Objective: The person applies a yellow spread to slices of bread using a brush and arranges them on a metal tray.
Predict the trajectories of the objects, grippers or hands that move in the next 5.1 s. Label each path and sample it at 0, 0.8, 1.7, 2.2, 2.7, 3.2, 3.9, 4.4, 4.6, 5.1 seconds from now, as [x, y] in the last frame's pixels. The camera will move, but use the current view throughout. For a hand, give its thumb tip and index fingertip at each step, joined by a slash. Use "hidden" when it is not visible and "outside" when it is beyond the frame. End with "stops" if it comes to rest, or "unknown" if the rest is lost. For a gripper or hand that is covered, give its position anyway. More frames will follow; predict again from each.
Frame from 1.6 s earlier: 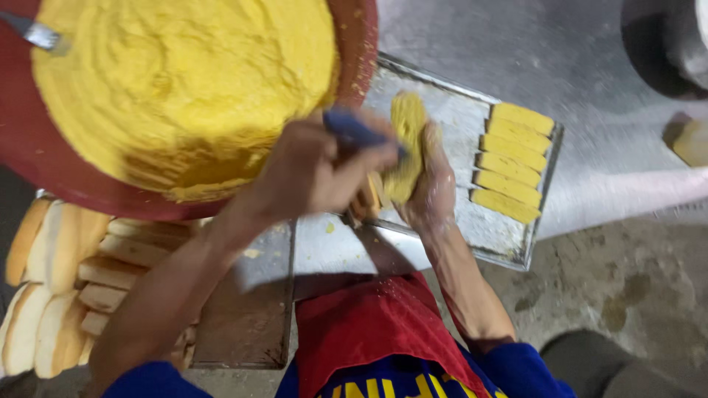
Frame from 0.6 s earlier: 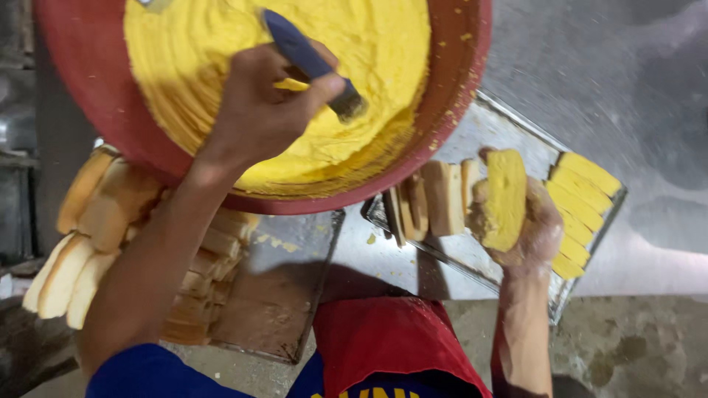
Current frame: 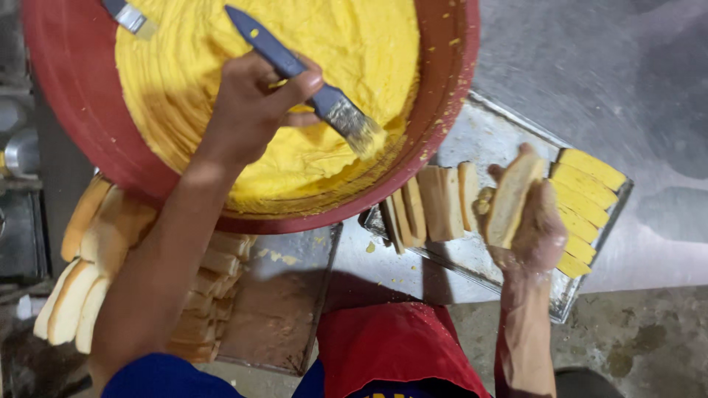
blue-handled brush: [306, 84] [499, 263] [497, 239] [486, 262] [340, 93] [320, 75] [513, 137] [491, 291] [510, 281] [447, 192]
bread slice: [512, 199] [496, 173] [496, 177] [485, 175] [507, 215] [510, 205] [505, 203] [502, 179] [504, 175] [486, 194]
left hand: [318, 78]/[320, 73] [506, 265]/[528, 261] [500, 243]/[508, 236] [475, 247]/[503, 253] [349, 121]/[332, 116] [349, 90]/[344, 81] [525, 154]/[528, 145] [513, 293]/[523, 288] [524, 282]/[536, 269] [461, 193]/[460, 176]
right hand: [558, 183]/[528, 148] [535, 156]/[503, 128] [531, 158]/[497, 135] [518, 159]/[482, 139] [508, 199]/[493, 168] [527, 191]/[508, 173] [526, 196]/[506, 161] [526, 168]/[508, 151] [528, 166]/[514, 148] [509, 177]/[498, 150]

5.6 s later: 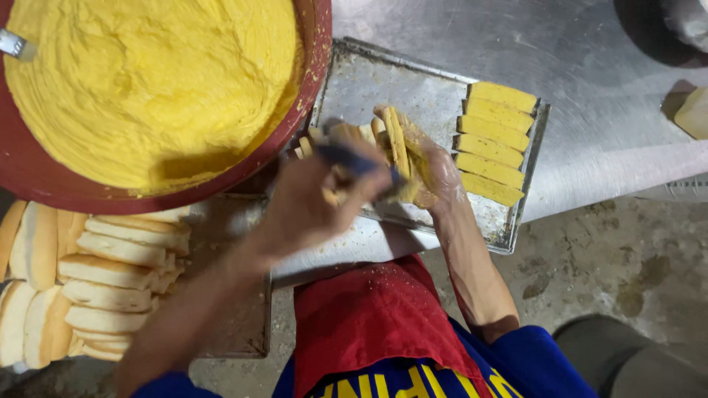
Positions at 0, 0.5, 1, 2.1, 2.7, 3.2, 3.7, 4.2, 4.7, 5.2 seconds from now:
blue-handled brush: [363, 167] [377, 147] [378, 144] [146, 202] [169, 110] [128, 100] [276, 204] [274, 124] [179, 56] [166, 80]
bread slice: [397, 146] [422, 167] [487, 186] [458, 209] stops
bread slice: [368, 158] [368, 158] [368, 158] [371, 145] [383, 140] [351, 145] [320, 133] [336, 149] [354, 159] [362, 143]
left hand: [375, 181]/[372, 174] [396, 154]/[397, 150] [391, 150]/[389, 141] [171, 189]/[166, 187] [185, 115]/[183, 101] [135, 99]/[142, 92] [297, 200]/[295, 188] [299, 141]/[308, 138] [198, 73]/[197, 63] [169, 77]/[177, 72]
right hand: [410, 138]/[390, 119] [436, 140]/[418, 119] [461, 219]/[462, 177] [372, 150]/[382, 120] [416, 126]/[403, 109] [403, 127]/[375, 112] [359, 114]/[333, 97] [369, 127]/[342, 118] [395, 146]/[359, 128] [410, 127]/[375, 119]

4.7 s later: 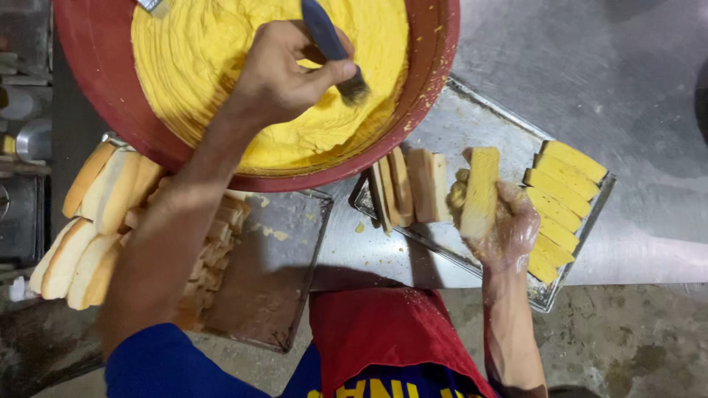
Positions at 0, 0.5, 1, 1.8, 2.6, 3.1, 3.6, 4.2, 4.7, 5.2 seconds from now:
blue-handled brush: [333, 46] [314, 67] [419, 162] [406, 82] [333, 85] [413, 102] [456, 204] [454, 127] [455, 57] [443, 110]
bread slice: [479, 193] [480, 174] [468, 149] [451, 173] [467, 173] [463, 172] [499, 163] [486, 161] [485, 167] [485, 169]
left hand: [346, 68]/[346, 58] [321, 66]/[323, 61] [442, 198]/[451, 184] [428, 93]/[429, 96] [335, 109]/[322, 109] [436, 119]/[440, 110] [465, 228]/[470, 219] [474, 127]/[476, 127] [476, 72]/[471, 59] [460, 114]/[466, 109]
right hand: [504, 185]/[467, 156] [515, 168]/[479, 150] [495, 132]/[461, 109] [475, 161]/[442, 156] [484, 173]/[464, 160] [488, 161]/[456, 151] [510, 138]/[483, 110] [499, 145]/[474, 125] [511, 151]/[473, 141] [492, 168]/[476, 128]

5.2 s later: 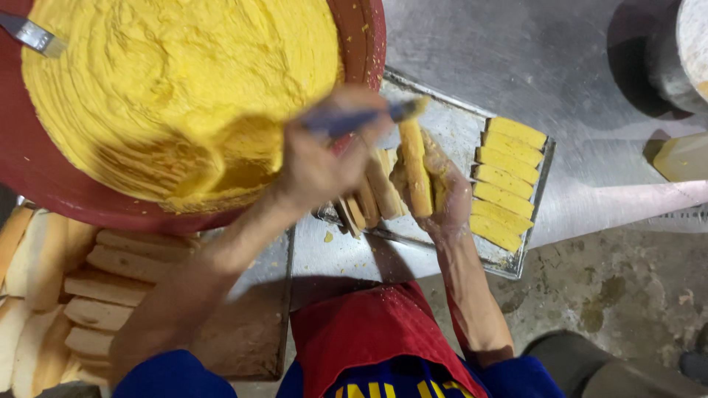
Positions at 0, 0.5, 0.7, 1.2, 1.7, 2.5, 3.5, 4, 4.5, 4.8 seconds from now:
blue-handled brush: [363, 117] [374, 145] [392, 250] [408, 241] [412, 205] [251, 57] [414, 182] [439, 222] [411, 148] [420, 168]
bread slice: [415, 167] [420, 171] [431, 162] [424, 157] [422, 168] [442, 207] [431, 183] [439, 180] [489, 215] [475, 227]
left hand: [379, 119]/[385, 112] [388, 150]/[386, 139] [417, 244]/[416, 233] [424, 230]/[416, 220] [435, 198]/[433, 185] [256, 41]/[248, 35] [429, 190]/[432, 181] [451, 222]/[462, 209] [426, 158]/[423, 145] [435, 178]/[432, 168]
right hand: [430, 160]/[409, 124] [429, 172]/[415, 130] [444, 156]/[435, 127] [448, 146]/[427, 135] [461, 151]/[421, 133] [457, 194]/[432, 175] [474, 165]/[437, 144] [481, 163]/[439, 148] [483, 229]/[493, 188] [467, 252]/[480, 206]

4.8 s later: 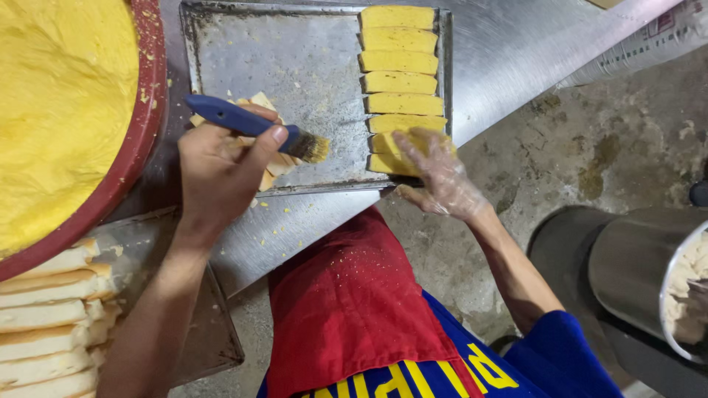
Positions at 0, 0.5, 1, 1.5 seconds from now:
blue-handled brush: [257, 127] [244, 150] [145, 193] outside
left hand: [279, 133]/[276, 121] [262, 155]/[257, 141] [170, 187]/[162, 180] outside
right hand: [400, 193]/[394, 140] [426, 188]/[453, 127] [371, 180]/[366, 148] [244, 162]/[244, 143]

